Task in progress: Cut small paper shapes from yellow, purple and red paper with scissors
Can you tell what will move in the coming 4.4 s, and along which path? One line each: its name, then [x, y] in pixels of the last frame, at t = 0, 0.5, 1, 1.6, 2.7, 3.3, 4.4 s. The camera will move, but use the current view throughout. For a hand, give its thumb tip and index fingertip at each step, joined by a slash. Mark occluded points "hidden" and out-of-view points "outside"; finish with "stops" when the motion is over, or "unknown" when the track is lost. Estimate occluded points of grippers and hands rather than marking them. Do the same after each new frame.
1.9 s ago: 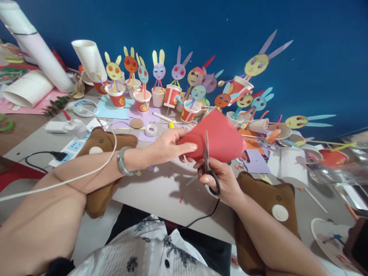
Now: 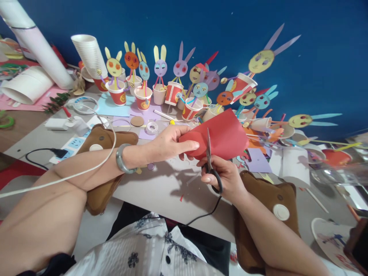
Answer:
red paper sheet: [217, 137] [219, 138] [216, 140] [216, 140] [214, 143] [214, 146] [215, 147]
left hand: [199, 146]/[194, 147] [199, 145]/[194, 146] [198, 148]/[195, 147] [198, 148]/[193, 147] [204, 146]/[197, 151] [202, 149]/[197, 156] [202, 151]/[197, 158]

